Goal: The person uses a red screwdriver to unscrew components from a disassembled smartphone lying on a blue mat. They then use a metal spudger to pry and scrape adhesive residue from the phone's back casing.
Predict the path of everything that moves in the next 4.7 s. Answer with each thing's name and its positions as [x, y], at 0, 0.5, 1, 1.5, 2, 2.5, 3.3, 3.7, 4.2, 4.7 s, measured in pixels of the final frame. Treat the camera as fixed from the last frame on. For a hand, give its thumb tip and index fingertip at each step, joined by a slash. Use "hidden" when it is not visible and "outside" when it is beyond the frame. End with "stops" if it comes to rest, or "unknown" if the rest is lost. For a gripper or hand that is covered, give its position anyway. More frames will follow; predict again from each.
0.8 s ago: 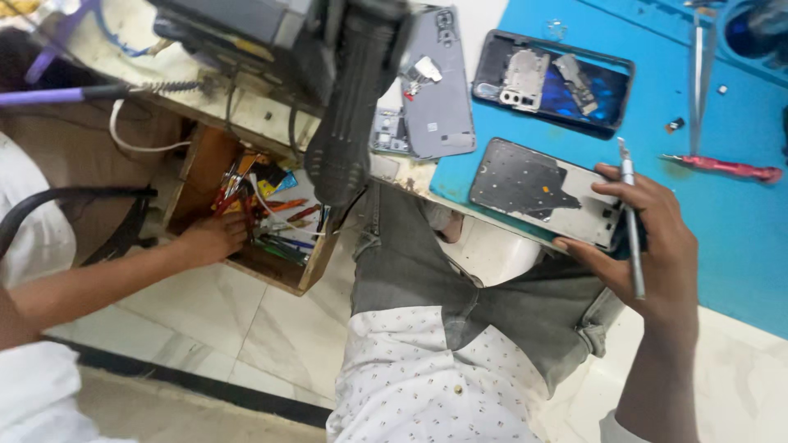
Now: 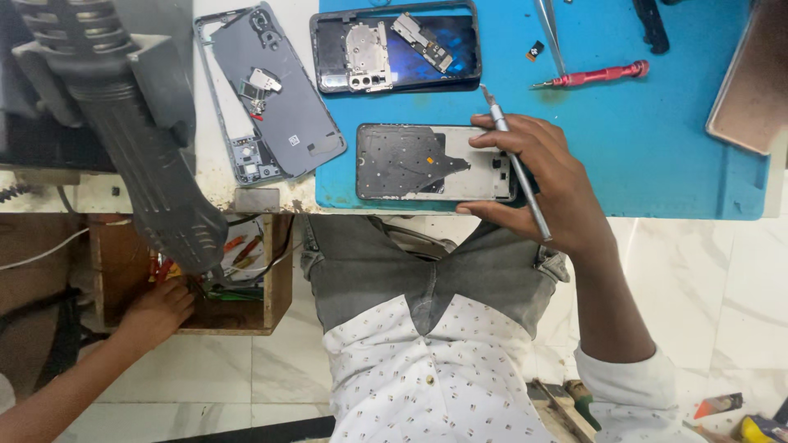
silver metal precision knife (spudger): [516, 164] [528, 159] [527, 161] [696, 111] outside stops
left hand: [182, 314]/[191, 302] [179, 314]/[192, 300] [186, 312]/[194, 301] [188, 314]/[196, 303] [557, 358]/[589, 334] [480, 332]/[507, 320] [344, 338]/[316, 261] [414, 346]/[468, 280] [473, 311]/[483, 261] [437, 325]/[440, 281]
right hand: [461, 213]/[479, 142] [464, 213]/[482, 139] [463, 213]/[480, 137] [681, 121]/[664, 69] [624, 274]/[592, 263] [581, 215]/[563, 209] outside/[660, 262] [444, 435]/[380, 341] [454, 383]/[441, 312] [681, 276]/[640, 256]

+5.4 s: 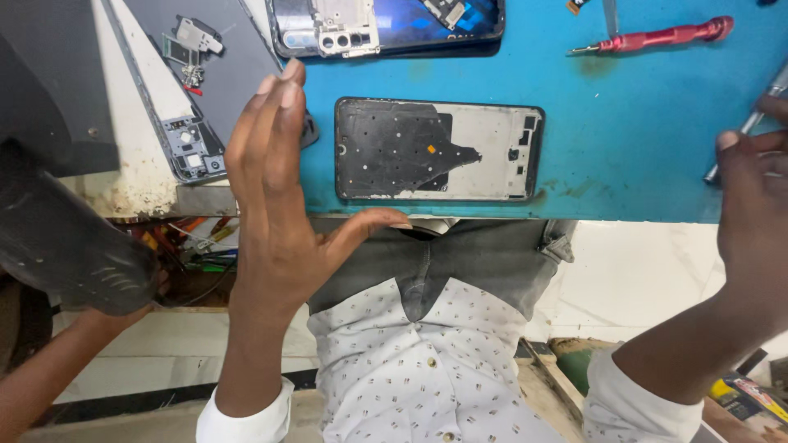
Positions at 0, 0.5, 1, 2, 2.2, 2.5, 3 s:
silver metal precision knife (spudger): [756, 117] [752, 154] [715, 162] [609, 161] [607, 160] [596, 154] [585, 146]
left hand: [404, 223]/[295, 114] [340, 254]/[304, 233] [402, 305]/[386, 269] [452, 196]/[474, 175] stops
right hand: [731, 157]/[747, 143] outside/[769, 206] [657, 207]/[657, 182] [570, 166]/[583, 145] stops

